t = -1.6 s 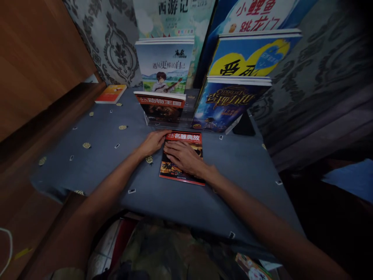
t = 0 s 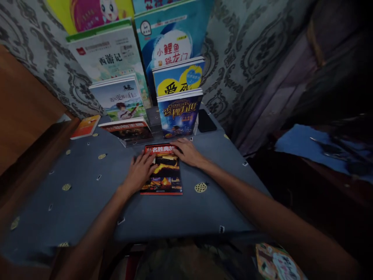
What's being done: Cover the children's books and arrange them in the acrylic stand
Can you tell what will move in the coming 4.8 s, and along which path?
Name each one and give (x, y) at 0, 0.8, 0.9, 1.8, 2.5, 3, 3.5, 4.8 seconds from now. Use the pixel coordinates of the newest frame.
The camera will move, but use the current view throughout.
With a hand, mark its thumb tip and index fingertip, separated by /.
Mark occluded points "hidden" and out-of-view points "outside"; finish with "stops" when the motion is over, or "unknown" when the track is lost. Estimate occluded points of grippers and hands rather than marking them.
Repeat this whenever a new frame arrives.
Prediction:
red and black paperback book: (161, 168) (149, 169) (149, 168) (148, 171) (155, 165) stops
left hand: (154, 165)/(155, 155) (168, 170)/(167, 165) (168, 169)/(167, 165) (142, 163)/(141, 157) (163, 189)/(163, 177) (164, 188)/(163, 179) (165, 189)/(164, 179) (169, 175)/(172, 165)
right hand: (173, 148)/(168, 144) (175, 148)/(169, 148) (176, 147)/(169, 147) (169, 161)/(168, 166) (171, 155)/(164, 154) (164, 169)/(158, 171) (167, 174)/(162, 177) (175, 160)/(167, 159)

